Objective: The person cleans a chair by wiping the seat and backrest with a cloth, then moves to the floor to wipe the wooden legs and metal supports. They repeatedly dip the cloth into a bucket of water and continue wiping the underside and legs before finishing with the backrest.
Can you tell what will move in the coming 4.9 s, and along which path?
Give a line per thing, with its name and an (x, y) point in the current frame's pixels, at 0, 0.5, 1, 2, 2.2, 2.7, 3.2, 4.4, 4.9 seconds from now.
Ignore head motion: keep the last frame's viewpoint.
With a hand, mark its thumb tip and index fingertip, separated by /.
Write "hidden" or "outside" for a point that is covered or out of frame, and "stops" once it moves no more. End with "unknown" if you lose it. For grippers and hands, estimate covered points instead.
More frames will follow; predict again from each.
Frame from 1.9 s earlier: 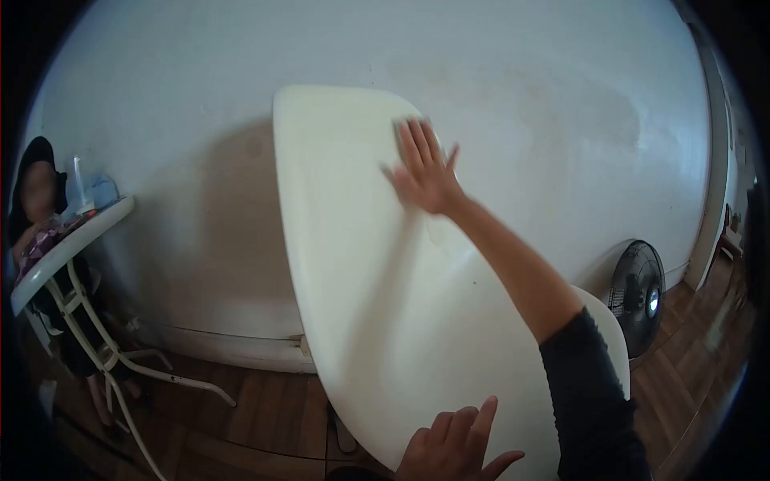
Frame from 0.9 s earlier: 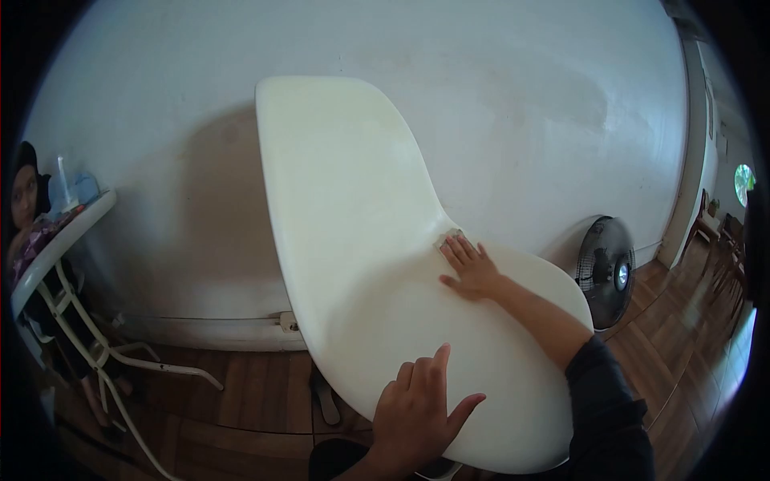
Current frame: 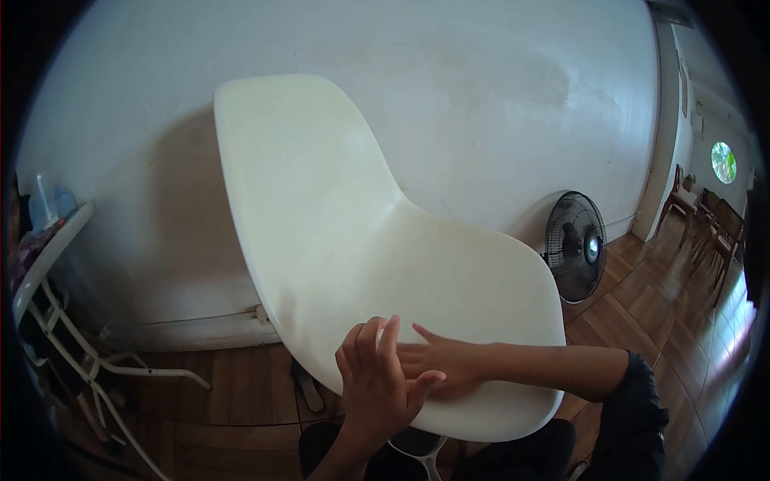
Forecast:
white plastic chair with wooden legs: (367, 253) (367, 253) (367, 253) (362, 252) (375, 254) (443, 246) (449, 250) (458, 247) (458, 247)
small white cloth: (406, 266) (463, 234) (412, 373) (539, 252) hidden hidden hidden hidden hidden
left hand: (444, 369)/(392, 317) (419, 381)/(365, 315) (418, 385)/(366, 317) (391, 413)/(348, 382) (409, 403)/(376, 371) (416, 360)/(406, 333) (380, 346)/(386, 328) (392, 441)/(394, 433) (392, 441)/(393, 433)
right hand: (406, 390)/(375, 364) (456, 258)/(453, 236) (434, 425)/(399, 384) (518, 250)/(523, 255) (528, 254)/(533, 260) (581, 275)/(583, 286) (602, 304)/(601, 312) (402, 437)/(406, 430) (390, 428)/(408, 424)

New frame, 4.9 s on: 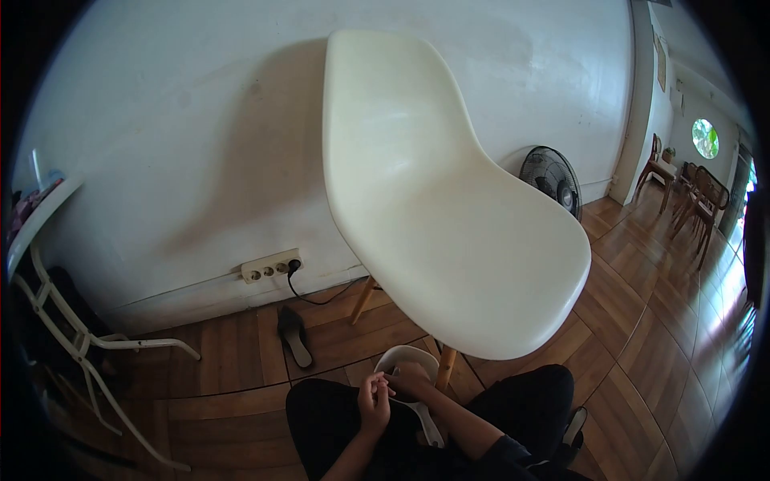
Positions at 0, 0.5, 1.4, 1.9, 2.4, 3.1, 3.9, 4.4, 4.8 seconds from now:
small white cloth: hidden hidden hidden hidden hidden hidden (413, 29) (393, 38) (332, 45)
left hand: (383, 381)/(383, 372) (383, 379)/(383, 371) (383, 378)/(383, 370) (382, 378)/(381, 369) (380, 378)/(381, 370) (355, 280)/(355, 267) (405, 218)/(391, 192) (418, 231)/(399, 194) (421, 236)/(398, 193)
right hand: (380, 373)/(398, 369) (383, 366)/(382, 365) (386, 368)/(390, 372) (385, 354)/(394, 373) (387, 357)/(394, 371) (387, 388)/(386, 381) (416, 34)/(410, 19) (368, 51)/(392, 30) (323, 81)/(326, 45)

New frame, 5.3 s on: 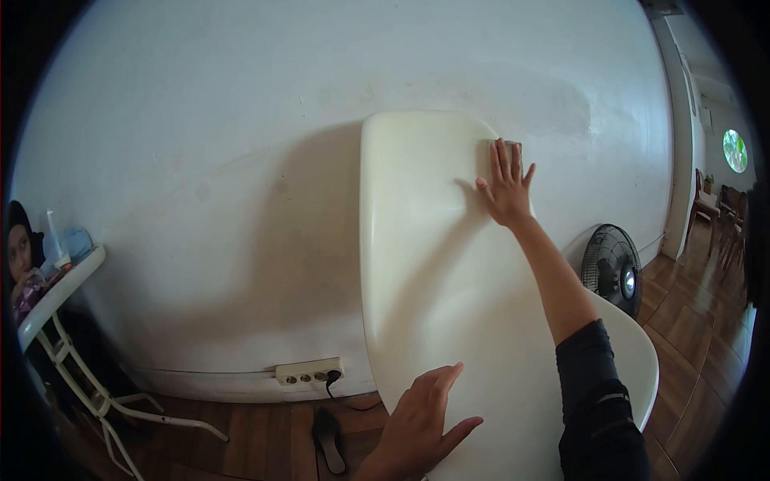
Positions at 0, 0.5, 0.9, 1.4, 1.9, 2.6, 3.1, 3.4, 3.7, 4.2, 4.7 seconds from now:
small white cloth: (505, 150) (362, 219) (508, 183) (396, 251) (474, 228) (390, 329) (482, 287) (542, 267) (524, 274) (400, 349) (539, 258)
left hand: (481, 417)/(458, 362) (481, 418)/(459, 369) (482, 417)/(460, 368) (481, 418)/(456, 370) (479, 421)/(456, 373) (480, 416)/(446, 368) (482, 418)/(443, 362) (481, 414)/(446, 361) (478, 405)/(438, 357) (480, 410)/(438, 358) unknown
right hand: (474, 177)/(490, 142) (362, 296)/(351, 228) (488, 216)/(502, 178) (375, 323)/(384, 256) (457, 274)/(462, 232) (396, 395)/(379, 337) (482, 323)/(475, 291) (534, 299)/(533, 270) (502, 309)/(512, 271) (425, 411)/(399, 370) (509, 290)/(522, 254)

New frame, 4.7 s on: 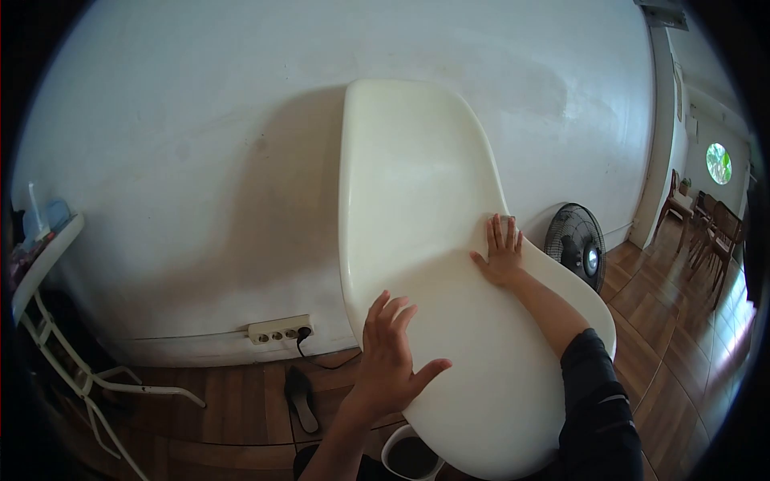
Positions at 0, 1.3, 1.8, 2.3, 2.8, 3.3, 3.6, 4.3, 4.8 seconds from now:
white plastic chair with wooden legs: (443, 256) (443, 256) (443, 256) (443, 256) (443, 256) (443, 256) (443, 256) (462, 271) (467, 265)
small white cloth: (503, 225) (380, 389) (346, 206) (361, 73) (453, 96) hidden hidden hidden (641, 336)
right hand: (473, 252)/(487, 220) (418, 424)/(386, 381) (316, 251)/(328, 205) (352, 66)/(358, 66) (436, 99)/(461, 87) (485, 209)/(507, 198) (539, 249)/(547, 251) (608, 317)/(600, 319) (639, 327)/(644, 320)

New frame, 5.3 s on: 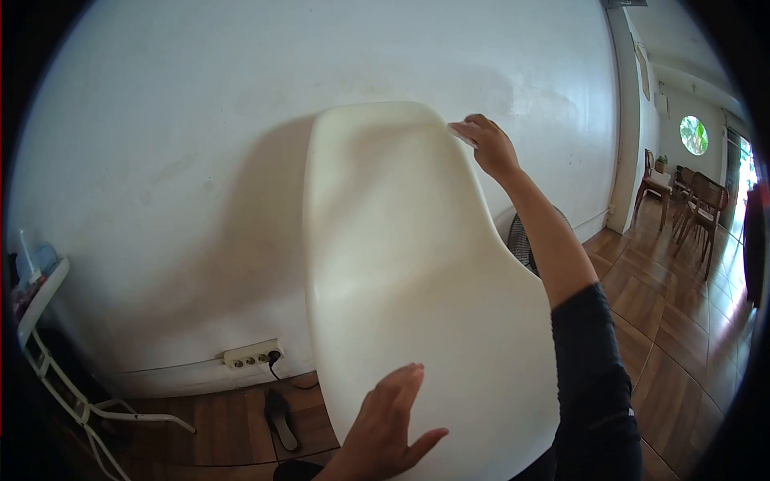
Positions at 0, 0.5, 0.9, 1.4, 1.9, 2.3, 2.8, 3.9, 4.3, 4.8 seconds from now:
small white cloth: (463, 135) (474, 180) (490, 217) (514, 257) (574, 301) (608, 350) (556, 455) (589, 376) (511, 454) outside
left hand: (445, 427)/(421, 368) (449, 437)/(429, 377) (450, 433)/(424, 373) (445, 427)/(422, 369) (441, 424)/(434, 384) (442, 420)/(434, 379) (435, 413)/(428, 377) (427, 408)/(419, 374) (377, 410)/(368, 373) (261, 451)/(272, 409)
right hand: (479, 137)/(454, 123) (485, 186)/(467, 176) (497, 217)/(482, 212) (522, 255)/(508, 256) (579, 305)/(567, 304) (610, 356)/(599, 347) (556, 460)/(556, 439) (580, 387)/(577, 359) outside/(488, 458) outside

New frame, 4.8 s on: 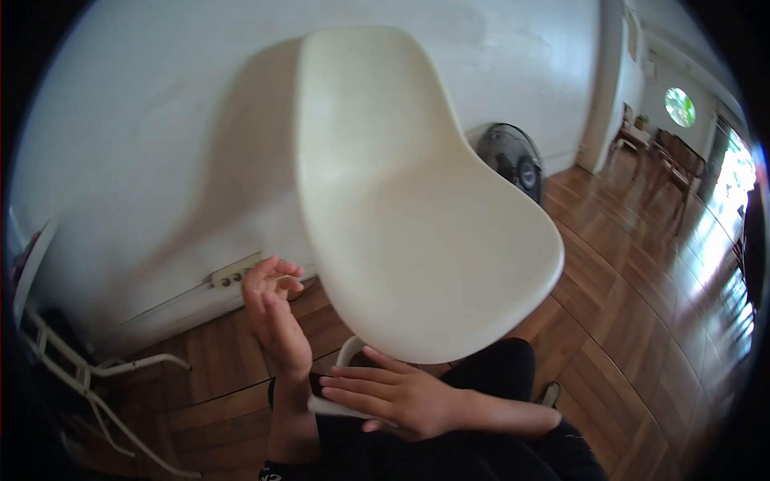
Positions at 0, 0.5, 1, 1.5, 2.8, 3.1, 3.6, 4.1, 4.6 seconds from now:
small white cloth: (337, 406) (346, 84) (302, 40) (293, 106) (336, 294) (368, 329) (460, 364) (574, 292) (525, 327)
left hand: (264, 292)/(273, 256) (266, 290)/(275, 280) (239, 290)/(247, 287) (257, 290)/(266, 288) (281, 312)/(289, 306) (295, 315)/(306, 309) (322, 326)/(327, 317) (342, 330)/(338, 310) (355, 313)/(351, 288)
right hand: (364, 425)/(329, 388) (341, 72)/(343, 64) (309, 43)/(300, 30) (294, 117)/(288, 90) (344, 316)/(327, 287) (383, 361)/(358, 334) (452, 381)/(457, 372) (570, 288)/(573, 278) (543, 304)/(523, 297)

